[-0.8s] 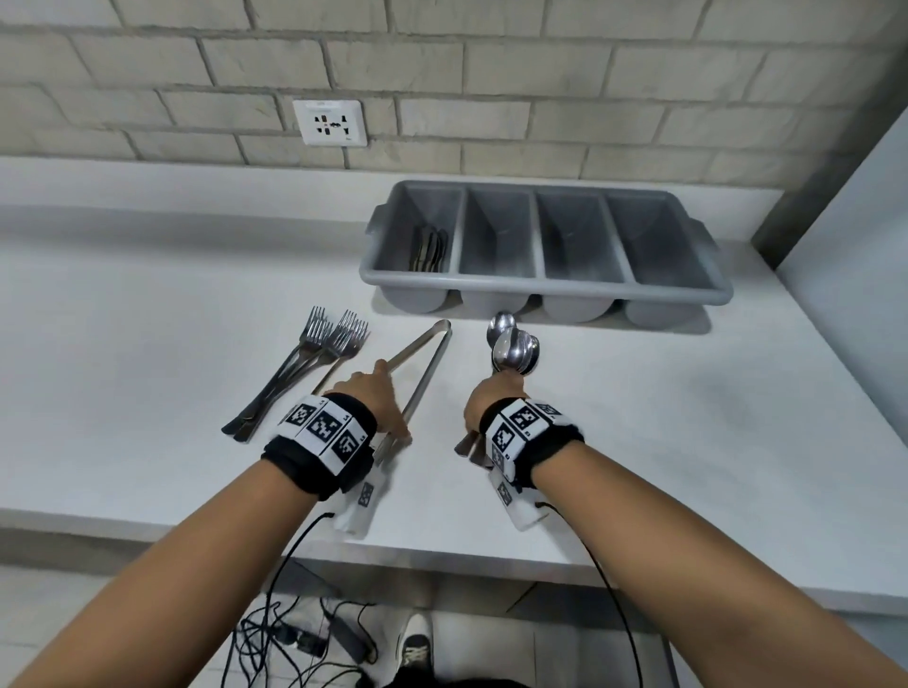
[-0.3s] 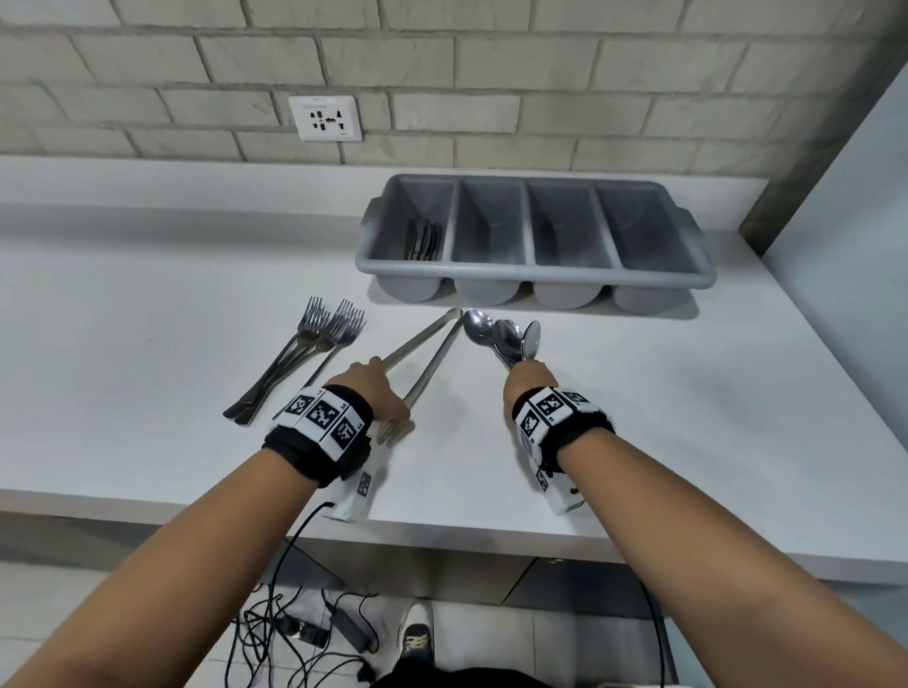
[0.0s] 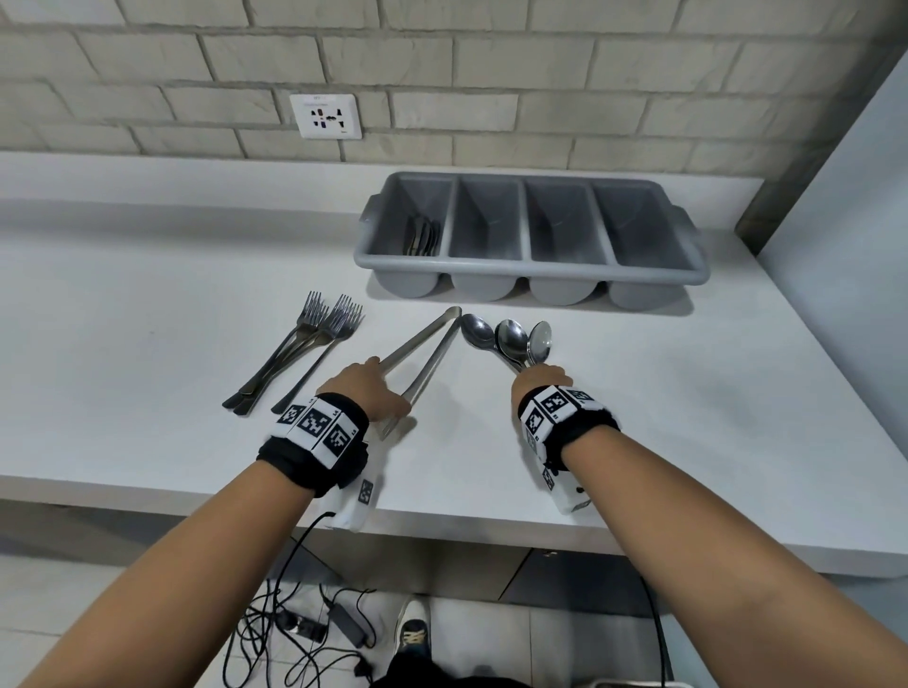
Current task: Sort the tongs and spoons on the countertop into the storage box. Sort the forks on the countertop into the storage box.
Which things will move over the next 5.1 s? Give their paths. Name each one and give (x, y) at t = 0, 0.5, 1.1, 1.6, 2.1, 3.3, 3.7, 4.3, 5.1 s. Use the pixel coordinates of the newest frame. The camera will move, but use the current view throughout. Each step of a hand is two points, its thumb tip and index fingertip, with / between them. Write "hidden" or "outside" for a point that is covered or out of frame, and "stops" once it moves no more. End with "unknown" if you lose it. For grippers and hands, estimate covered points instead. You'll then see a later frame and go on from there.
metal tongs: (411, 365) (457, 332) (478, 204) (488, 211) (497, 235) (487, 237) stops
bunch of metal spoons: (522, 360) (550, 342) (588, 220) (559, 207) (554, 239) (540, 236) stops
bunch of metal forks: (295, 353) (295, 353) (295, 353) (295, 353) (295, 353) (295, 353) (328, 350) (360, 356) (336, 321)
left hand: (405, 412)/(378, 383) (445, 376)/(421, 334) (476, 220)/(469, 196) (482, 205)/(468, 215) (509, 255)/(479, 253) (292, 314)/(283, 313) (313, 334)/(310, 337) (350, 343)/(338, 348) (334, 290)/(338, 284)
right hand: (532, 389)/(539, 378) (581, 380)/(576, 373) (592, 249)/(582, 251) (572, 230)/(560, 234) (555, 255)/(554, 262) (380, 302)/(379, 297) (347, 322)/(364, 305) (365, 310)/(362, 310) (343, 316)/(349, 323)

